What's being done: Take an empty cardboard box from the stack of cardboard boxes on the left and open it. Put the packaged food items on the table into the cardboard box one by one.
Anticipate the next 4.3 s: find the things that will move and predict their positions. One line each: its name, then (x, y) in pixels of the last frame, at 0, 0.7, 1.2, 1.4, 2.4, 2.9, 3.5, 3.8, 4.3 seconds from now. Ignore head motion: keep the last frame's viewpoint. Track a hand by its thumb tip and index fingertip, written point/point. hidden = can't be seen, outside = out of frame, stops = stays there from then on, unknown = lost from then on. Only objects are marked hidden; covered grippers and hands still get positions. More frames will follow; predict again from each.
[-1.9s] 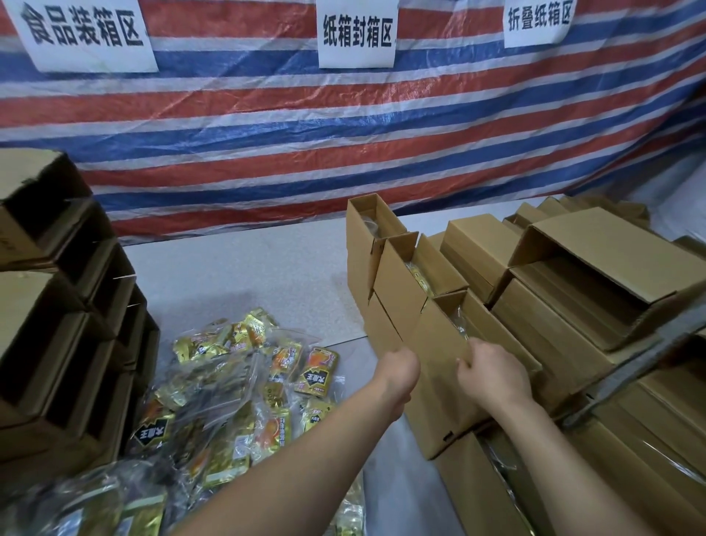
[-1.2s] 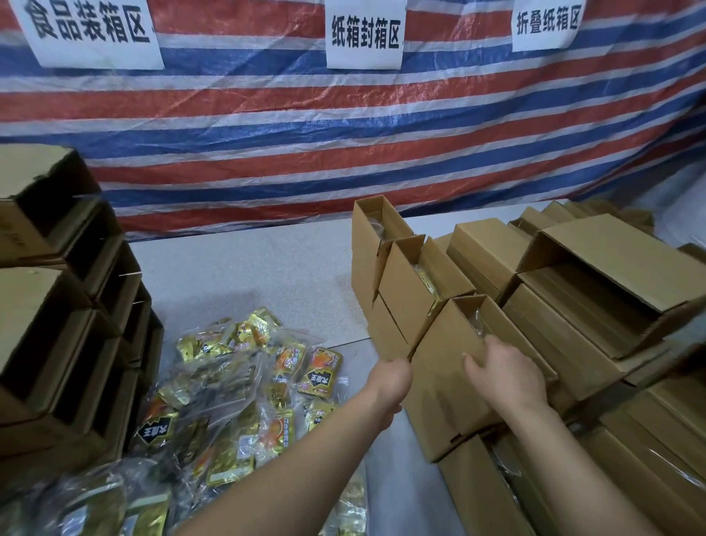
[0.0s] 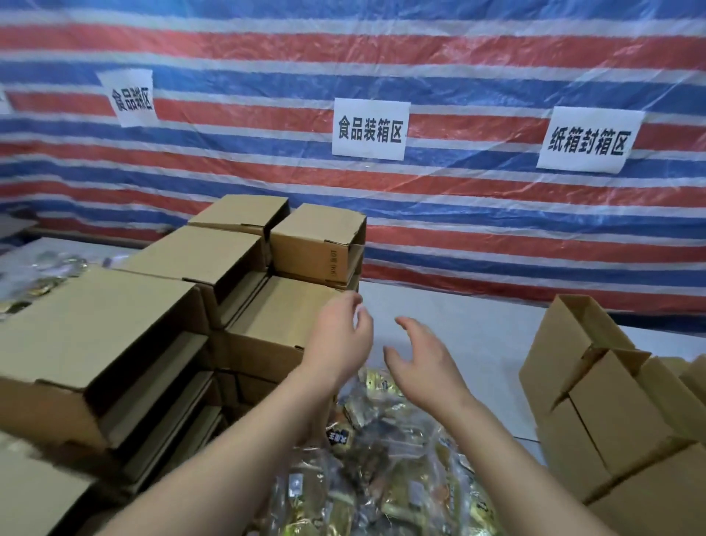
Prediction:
small open cardboard box: (318, 243) (307, 240) (347, 240) (392, 269) outside outside outside stops
clear bag of gold snack packets: (484, 507) (484, 507) (484, 507) (484, 507) (484, 507) (484, 507) (489, 535) outside (523, 481)
left hand: (363, 304)/(364, 297) (347, 243)/(342, 229) (349, 217)/(359, 208) (373, 219)/(393, 212) outside outside (515, 510)/(494, 494) outside/(476, 473) (561, 483)/(509, 427)
right hand: (385, 344)/(394, 314) (378, 256)/(386, 224) (403, 237)/(416, 201) (429, 248)/(430, 213) outside outside (545, 516)/outside (554, 528)/outside (553, 471)/(544, 469)

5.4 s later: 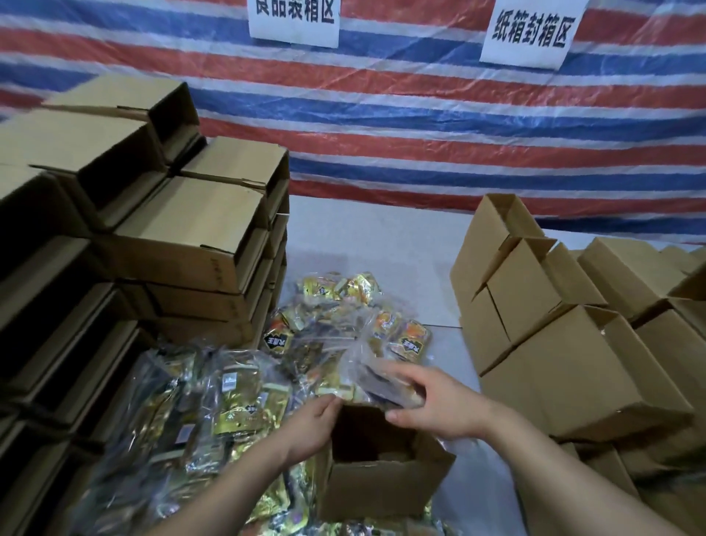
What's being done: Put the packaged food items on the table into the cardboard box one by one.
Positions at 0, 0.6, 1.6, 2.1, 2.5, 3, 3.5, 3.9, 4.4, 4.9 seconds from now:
small open cardboard box: (381, 464) (375, 478) (381, 475) (379, 474) (384, 471) (384, 459) stops
clear bag of gold snack packets: (384, 381) (362, 428) (355, 474) (348, 470) (371, 464) stops
clear bag of gold snack packets: (325, 337) (325, 337) (325, 337) (325, 337) (325, 337) (325, 337) (329, 324) (380, 307) (408, 271) (420, 304)
left hand: (340, 397)/(345, 407) (335, 402)/(344, 398) (344, 419)/(347, 437) (338, 414)/(343, 429) (342, 411)/(343, 428) (352, 358)/(348, 357) (363, 335)/(360, 319) (378, 265)/(381, 284) (386, 218)/(382, 213) (426, 286)/(429, 294)
right hand: (382, 415)/(373, 361) (358, 443)/(340, 414) (351, 488)/(372, 494) (348, 462)/(356, 480) (395, 380)/(409, 407) (403, 372)/(415, 401) (412, 346)/(423, 368) (389, 341)/(418, 304) (395, 300)/(417, 262) (400, 312)/(415, 265)

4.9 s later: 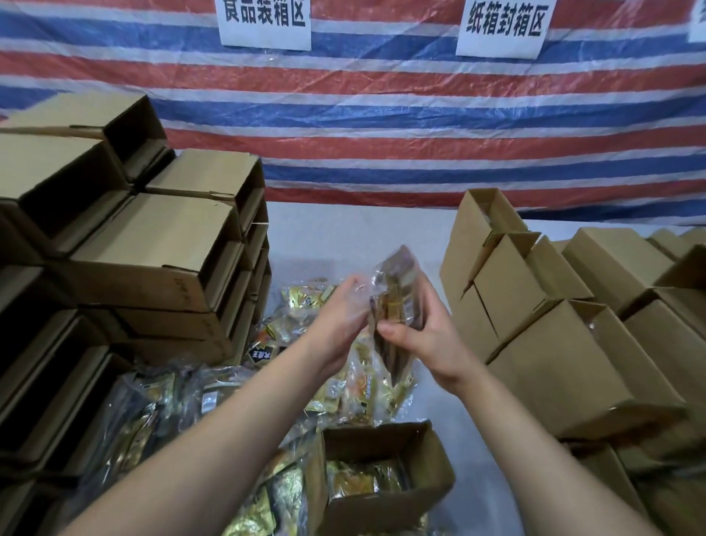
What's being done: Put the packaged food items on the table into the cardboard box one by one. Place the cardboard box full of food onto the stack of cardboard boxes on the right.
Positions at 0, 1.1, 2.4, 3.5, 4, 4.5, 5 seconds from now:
small open cardboard box: (375, 481) (370, 483) (375, 484) (505, 425) outside (689, 503) (675, 497)
clear bag of gold snack packets: (394, 312) (344, 485) (696, 478) stops
left hand: (396, 294)/(401, 301) (323, 426)/(325, 452) (322, 429)/(329, 439) (507, 400)/(480, 399) (682, 514)/(639, 512) outside/(669, 485) (702, 474)/(665, 481)
right hand: (367, 324)/(385, 272) (351, 502)/(340, 458) (380, 448)/(377, 433) (554, 418)/(567, 449) outside outside outside

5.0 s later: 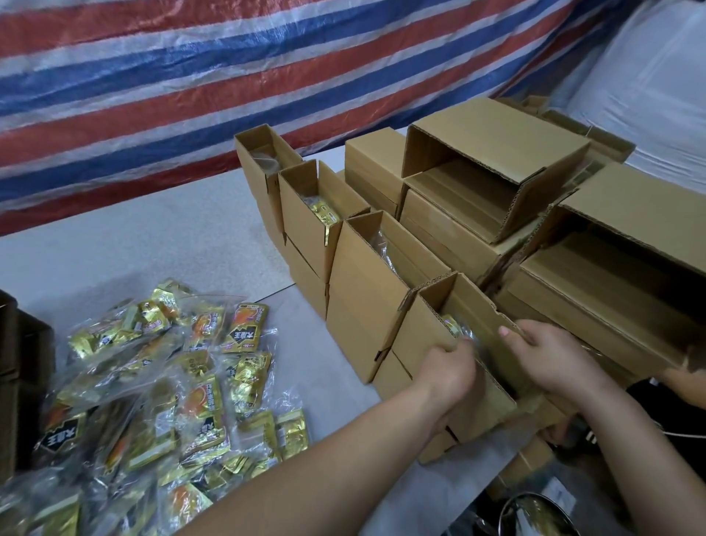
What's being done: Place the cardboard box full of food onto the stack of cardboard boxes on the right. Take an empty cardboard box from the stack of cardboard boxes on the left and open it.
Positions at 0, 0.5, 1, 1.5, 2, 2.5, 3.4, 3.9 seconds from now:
small open cardboard box: (463, 354) (465, 358) (436, 362) stops
small open cardboard box: hidden hidden hidden hidden hidden hidden (38, 492) outside
left hand: (464, 331)/(453, 346) (412, 333)/(416, 345) (150, 364)/(166, 376) outside unknown
right hand: (499, 331)/(508, 327) (456, 298)/(459, 283) (177, 343)/(179, 350) outside unknown

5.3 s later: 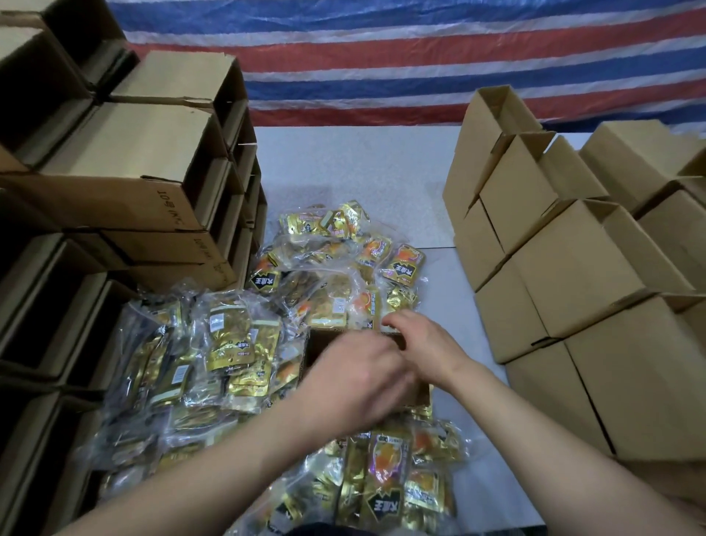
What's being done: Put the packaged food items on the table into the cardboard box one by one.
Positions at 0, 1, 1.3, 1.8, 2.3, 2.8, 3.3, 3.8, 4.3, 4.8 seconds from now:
small open cardboard box: (364, 374) (361, 369) (370, 378) (358, 389) (358, 389) (358, 389) (358, 389) (357, 383) (362, 379) (365, 378)
clear bag of gold and orange snack packets: (375, 477) (381, 493) (375, 490) (418, 406) (398, 330) (391, 323) (351, 367) (335, 385) (344, 385) (344, 384)
left hand: (406, 372)/(398, 370) (377, 477)/(377, 428) (375, 480)/(370, 432) (396, 403)/(392, 392) (371, 306)/(372, 292) (314, 305)/(314, 291) (308, 334)/(324, 333) (313, 337)/(325, 335) (318, 342)/(330, 340) (318, 340)/(330, 338)
right hand: (374, 342)/(381, 322) (387, 339)/(397, 316) (381, 336)/(389, 312) (415, 269)/(396, 288) (392, 327)/(377, 280) (392, 316)/(388, 293) (353, 363)/(355, 352) (336, 379)/(342, 369) (394, 393)/(394, 394) (374, 403)/(374, 400)

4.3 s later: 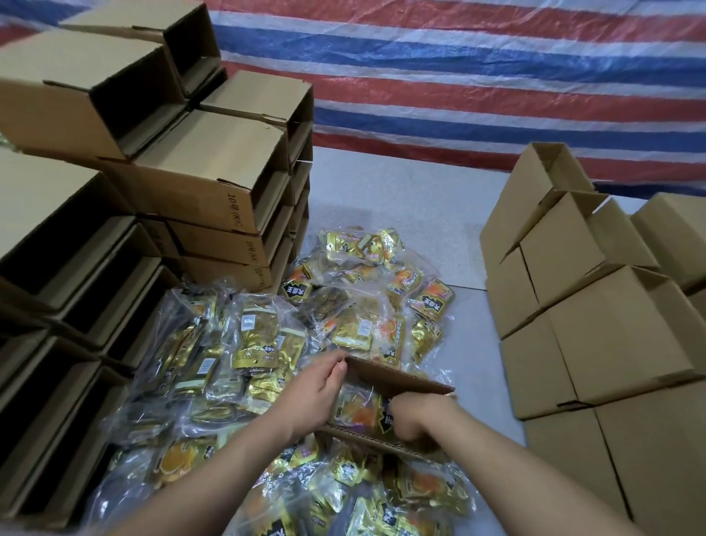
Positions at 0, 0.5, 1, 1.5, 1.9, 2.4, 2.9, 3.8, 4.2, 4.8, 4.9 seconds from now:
small open cardboard box: (384, 407) (386, 406) (388, 405) (390, 400) (394, 404) (396, 401) (400, 403) (403, 405) (409, 408) (430, 419) (431, 418)
clear bag of gold and orange snack packets: (362, 409) (359, 409) (365, 410) (362, 404) (389, 401) (372, 408) (375, 409) (384, 412) stops
left hand: (345, 361)/(356, 361) (345, 359)/(356, 359) (344, 362)/(353, 358) (343, 356)/(350, 366) (345, 362)/(353, 358) (351, 357)/(359, 358) (356, 359)/(363, 363) (359, 353)/(362, 358) (465, 474)/(455, 470) (424, 508)/(435, 466) (431, 515)/(432, 491)
right hand: (409, 427)/(408, 429) (386, 434)/(386, 430) (406, 436)/(400, 427) (384, 414)/(389, 415) (344, 414)/(335, 414) (398, 400)/(401, 416) (413, 417)/(418, 430) (415, 376)/(413, 382) (425, 381)/(415, 384) (437, 389)/(426, 393) (434, 387)/(422, 391)

